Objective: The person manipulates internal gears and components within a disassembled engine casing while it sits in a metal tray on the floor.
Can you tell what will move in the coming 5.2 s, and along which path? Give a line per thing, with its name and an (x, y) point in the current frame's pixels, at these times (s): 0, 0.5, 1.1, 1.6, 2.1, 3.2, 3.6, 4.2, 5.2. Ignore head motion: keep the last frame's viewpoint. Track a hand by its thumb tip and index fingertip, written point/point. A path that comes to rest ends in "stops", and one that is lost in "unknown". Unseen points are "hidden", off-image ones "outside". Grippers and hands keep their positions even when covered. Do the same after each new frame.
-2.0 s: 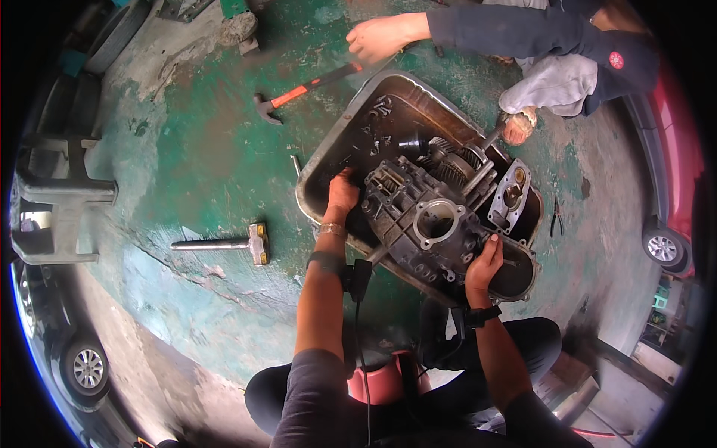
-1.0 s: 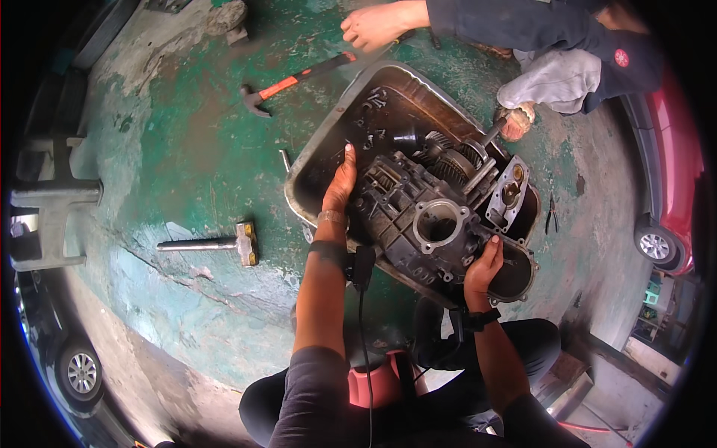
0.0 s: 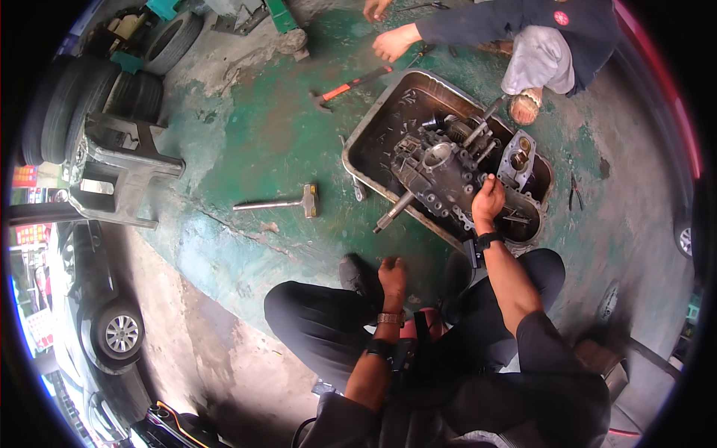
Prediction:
dark metal gearbox casing with protruding shaft: (450, 186) (458, 186) (456, 166) (451, 163) (449, 165) (454, 166) (452, 169) (457, 177) (458, 176)
left hand: (398, 258)/(399, 256) (399, 270)/(401, 272) (409, 268)/(405, 269) (409, 260)/(408, 260) (410, 262)/(409, 264) (414, 264)/(413, 264) (408, 268)/(408, 268) (403, 278)/(402, 281) (402, 280)/(402, 288)
right hand: (493, 175)/(488, 179) (492, 174)/(489, 180) (493, 162)/(494, 167) (493, 151)/(497, 158) (490, 153)/(493, 158) (493, 155)/(497, 160) (493, 161)/(493, 168) (492, 170)/(489, 175) (488, 168)/(485, 177)

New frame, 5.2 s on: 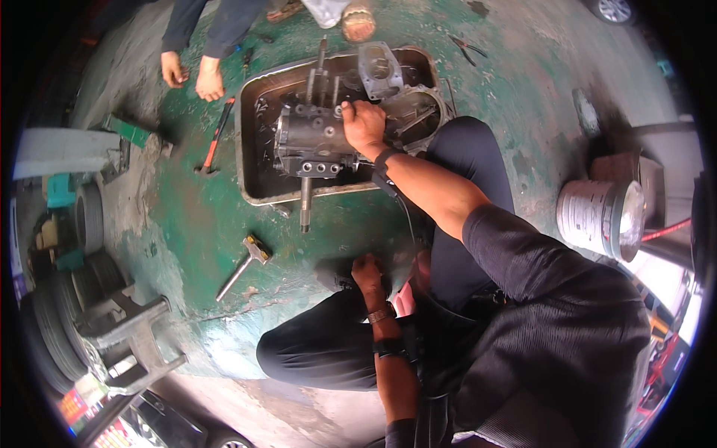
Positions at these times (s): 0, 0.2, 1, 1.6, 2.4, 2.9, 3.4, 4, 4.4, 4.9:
left hand: (369, 253)/(376, 259) (368, 255)/(374, 262) (370, 257)/(374, 259) (367, 260)/(373, 265) (377, 253)/(381, 258) (385, 234)/(390, 240) (386, 228)/(389, 232) stops

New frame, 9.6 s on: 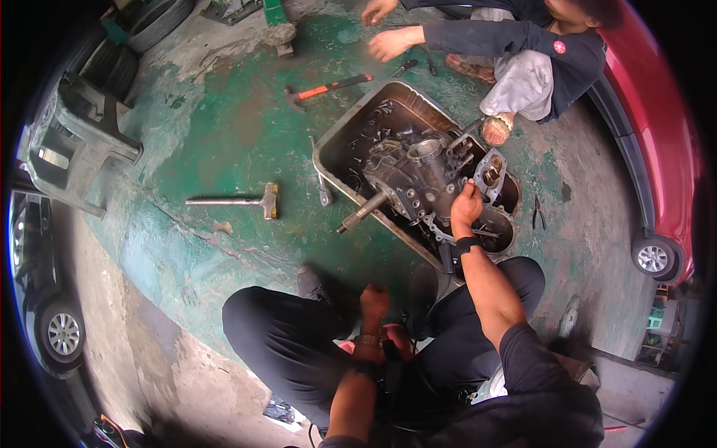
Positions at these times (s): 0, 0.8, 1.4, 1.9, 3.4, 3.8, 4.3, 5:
left hand: (386, 286)/(383, 288) (385, 287)/(382, 289) (386, 287)/(381, 289) (386, 287)/(382, 290) (377, 289)/(376, 291) (375, 290)/(374, 293) stops

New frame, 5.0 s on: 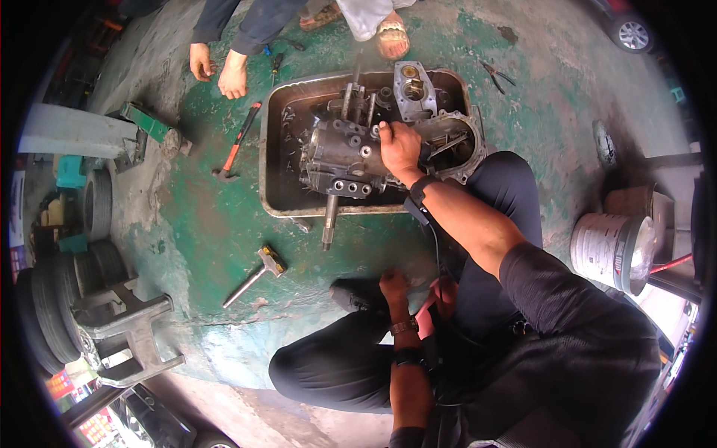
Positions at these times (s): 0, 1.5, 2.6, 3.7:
left hand: (398, 268)/(400, 269) (399, 266)/(404, 270) (399, 266)/(402, 269) (410, 226)/(401, 220)
right hand: (382, 124)/(390, 134) (383, 123)/(391, 133) (384, 123)/(392, 133) (388, 115)/(391, 117)

